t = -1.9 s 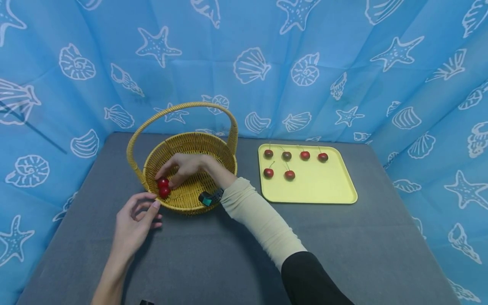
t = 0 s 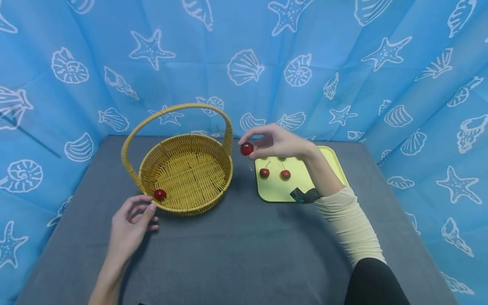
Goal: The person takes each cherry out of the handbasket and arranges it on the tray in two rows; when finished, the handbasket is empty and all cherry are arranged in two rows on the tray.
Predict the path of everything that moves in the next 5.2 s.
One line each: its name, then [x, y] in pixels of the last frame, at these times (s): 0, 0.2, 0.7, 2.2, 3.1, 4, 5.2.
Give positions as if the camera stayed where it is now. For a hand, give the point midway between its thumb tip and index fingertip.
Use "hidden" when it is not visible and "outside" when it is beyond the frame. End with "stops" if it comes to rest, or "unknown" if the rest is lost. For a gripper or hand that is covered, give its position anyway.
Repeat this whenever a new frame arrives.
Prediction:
red cherry: [247, 148] [263, 146] [297, 156] [303, 173] hidden [302, 173] [302, 173]
right hand: [251, 152] [268, 147] [301, 157] [307, 174] [270, 165] [204, 165] [158, 177]

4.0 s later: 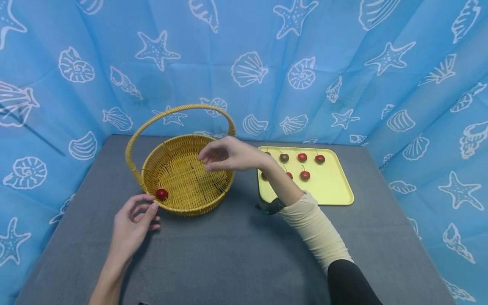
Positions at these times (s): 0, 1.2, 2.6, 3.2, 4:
red cherry: [162, 194] [162, 194] [167, 181] [192, 170] [285, 155]
right hand: [207, 165] [160, 176] [170, 182] [196, 172] [290, 158]

